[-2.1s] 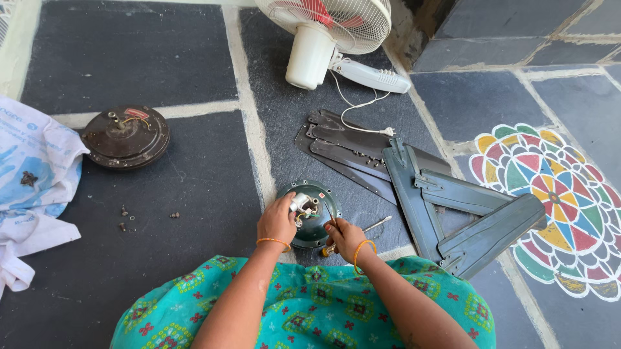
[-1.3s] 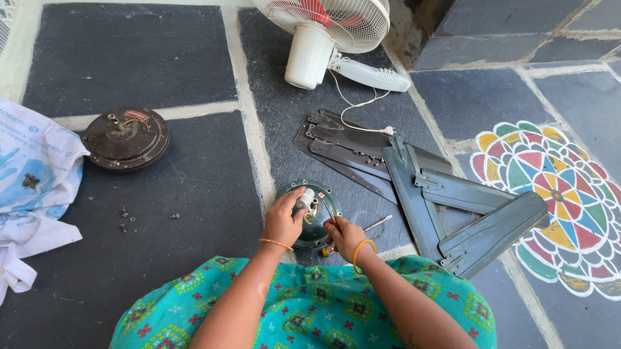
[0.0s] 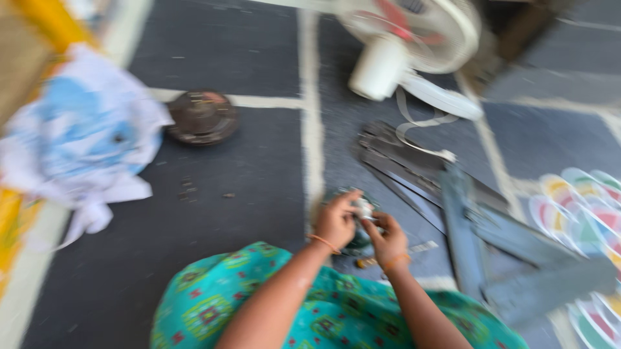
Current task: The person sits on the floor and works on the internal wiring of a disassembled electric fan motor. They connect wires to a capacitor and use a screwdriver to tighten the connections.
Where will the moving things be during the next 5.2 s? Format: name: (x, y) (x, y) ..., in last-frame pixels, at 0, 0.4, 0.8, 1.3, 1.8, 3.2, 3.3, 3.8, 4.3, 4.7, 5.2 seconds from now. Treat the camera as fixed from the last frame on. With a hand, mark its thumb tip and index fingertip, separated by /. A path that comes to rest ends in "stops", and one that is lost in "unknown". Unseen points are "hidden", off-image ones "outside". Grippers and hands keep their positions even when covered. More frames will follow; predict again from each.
green ceiling fan motor: (349, 221) (347, 223) (359, 222) (357, 220) (357, 220) (357, 220) (357, 220) (358, 222) (364, 223) (363, 224) (359, 229)
white cylindrical capacitor: (361, 207) (364, 209) (388, 210) (385, 214) (371, 211) (354, 224) (354, 223) (344, 222) (352, 209) (358, 203) (349, 207)
thin metal screwdriver: hidden hidden hidden hidden hidden (366, 228) (366, 229) (379, 232) (402, 213) (407, 211) hidden
left hand: (348, 211)/(358, 192) (350, 214)/(357, 188) (351, 211)/(350, 190) (359, 228)/(357, 206) (357, 210)/(360, 214) (358, 219)/(357, 214) (357, 217)/(357, 212) (348, 206)/(347, 203) (360, 199)/(359, 194) (359, 195)/(361, 188) (350, 196)/(351, 190)
right hand: (367, 223)/(372, 217) (367, 216)/(376, 210) (401, 215)/(394, 222) (398, 215)/(389, 226) (375, 220)/(383, 212) (356, 240)/(364, 227) (358, 239)/(367, 229) (379, 237)/(376, 228) (391, 218)/(387, 212) (394, 212)/(389, 209) (528, 248)/(508, 257)

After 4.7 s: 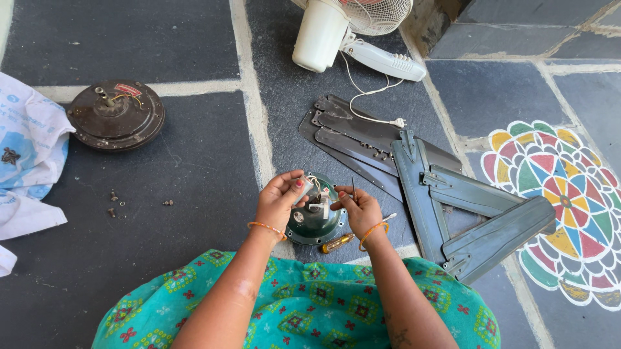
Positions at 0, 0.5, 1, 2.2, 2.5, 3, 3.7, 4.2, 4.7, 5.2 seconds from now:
white cylindrical capacitor: (302, 191) (294, 196) (289, 201) (316, 256) (317, 244) (318, 203) (312, 218) stops
thin metal screwdriver: (354, 191) hidden hidden (347, 240) (341, 233) (329, 221) (336, 223) stops
left hand: (301, 182)/(303, 174) (293, 184)/(294, 177) (285, 191)/(287, 189) (314, 240)/(322, 249) (316, 234)/(323, 238) (323, 205)/(317, 186) (312, 208)/(306, 206) (315, 215)/(307, 206) stops
right hand: (341, 194)/(336, 191) (459, 228)/(441, 241) (442, 213)/(415, 210) (330, 243)/(331, 238) (329, 235)/(324, 232) (332, 224)/(327, 232) (329, 227)/(325, 231) stops

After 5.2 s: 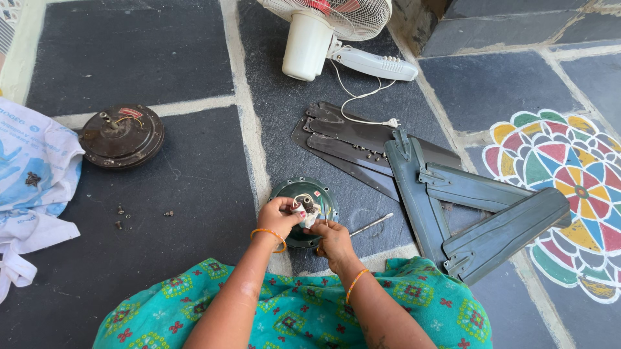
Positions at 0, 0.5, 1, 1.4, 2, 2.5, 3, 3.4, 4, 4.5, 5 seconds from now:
left hand: (302, 213)/(296, 204) (299, 213)/(297, 206) (292, 212)/(294, 211) (297, 216)/(296, 211) (300, 221)/(300, 213) (307, 222)/(307, 215) (306, 219)/(305, 214) (292, 208)/(291, 201) (290, 201)/(288, 201) (305, 215)/(295, 204) (298, 213)/(293, 204)
right hand: (315, 226)/(312, 223) (312, 226)/(316, 223) (314, 223)/(314, 219) (320, 223)/(315, 221) (316, 218)/(314, 220) (315, 215)/(316, 223) (316, 212)/(313, 222) (333, 206)/(323, 215) (330, 206)/(320, 214) (320, 214)/(316, 216) (321, 214)/(318, 212)

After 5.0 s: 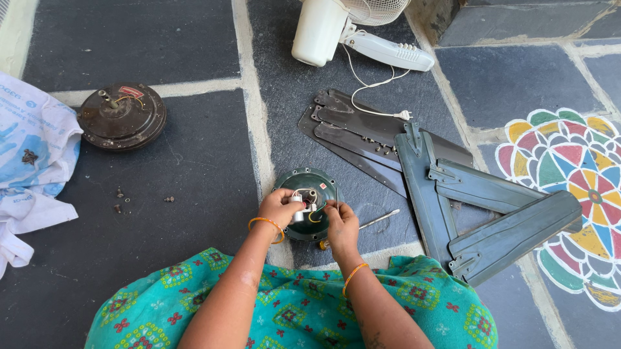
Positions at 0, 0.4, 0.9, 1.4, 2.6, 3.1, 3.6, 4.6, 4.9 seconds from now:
white cylindrical capacitor: (297, 208) (302, 206) (302, 198) (299, 197) (304, 195) (304, 196) (305, 197) hidden hidden
thin metal screwdriver: (338, 201) (335, 204) (329, 208) (334, 208) (330, 211) (321, 210) (321, 208) stops
left hand: (305, 205)/(299, 195) (311, 204)/(305, 193) (309, 202)/(310, 192) (308, 200)/(307, 190) (319, 196)/(308, 189) (311, 193)/(309, 189) (308, 193)/(312, 180) (313, 193)/(312, 187) (314, 193)/(308, 177)
right hand: (329, 207)/(325, 205) (325, 210)/(329, 195) (319, 216)/(326, 196) (326, 217)/(334, 193) (312, 214)/(332, 191) (303, 213)/(325, 194) (304, 211)/(325, 195) (306, 210)/(327, 194) (309, 209)/(329, 192)

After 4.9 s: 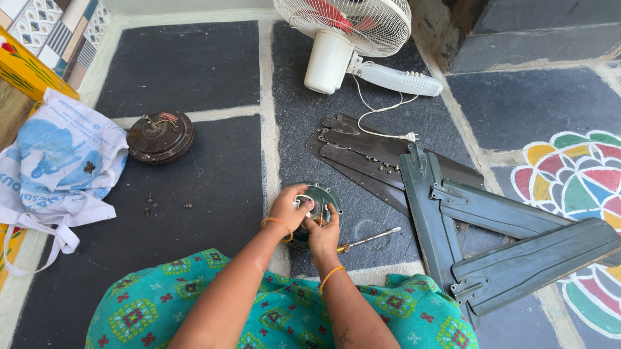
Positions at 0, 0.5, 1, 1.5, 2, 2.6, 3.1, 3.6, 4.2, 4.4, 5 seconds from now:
left hand: (310, 203)/(306, 189) (300, 208)/(295, 193) (297, 209)/(292, 194) (300, 207)/(294, 197) (297, 210)/(291, 199) (305, 199)/(302, 195) (304, 202)/(305, 194) (298, 221)/(297, 197) (296, 213)/(300, 197) (308, 203)/(300, 197) (302, 201)/(305, 196)
right hand: (305, 218)/(328, 205) (311, 214)/(331, 205) (309, 210)/(326, 198) (309, 211)/(318, 208) (311, 213)/(314, 213) stops

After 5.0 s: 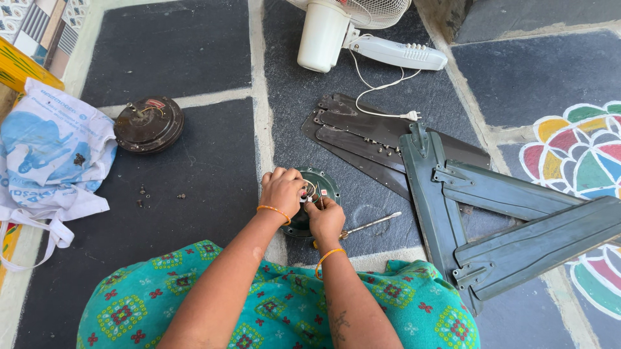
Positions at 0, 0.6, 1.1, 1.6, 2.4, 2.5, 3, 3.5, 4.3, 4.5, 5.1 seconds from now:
white cylindrical capacitor: hidden hidden hidden (300, 211) hidden hidden hidden (288, 202) (243, 184) stops
thin metal screwdriver: (321, 198) (321, 198) (321, 198) (320, 198) (319, 198) (319, 197) (323, 193) (315, 193) (301, 192) (297, 191) hidden
white and blue cloth bag: (53, 156) (53, 156) (53, 156) (53, 156) (53, 156) (53, 156) (53, 156) (53, 156) (21, 167) (15, 159) outside
left hand: (302, 192)/(306, 187) (302, 191)/(303, 188) (306, 185)/(298, 189) (307, 184)/(296, 191) (303, 193)/(297, 190) (303, 193)/(297, 191) (305, 194)/(300, 193) (290, 201)/(282, 194) (96, 225)/(80, 212) (69, 209)/(62, 197) (68, 282)/(79, 278)
right hand: (308, 204)/(315, 201) (307, 204)/(314, 202) (308, 204)/(314, 203) (309, 203)/(314, 203) (307, 203)/(313, 202) (307, 203)/(312, 202) (312, 198)/(313, 200) (328, 192)/(326, 203) (298, 198)/(304, 197) (294, 199)/(300, 198) (269, 212)/(277, 213)

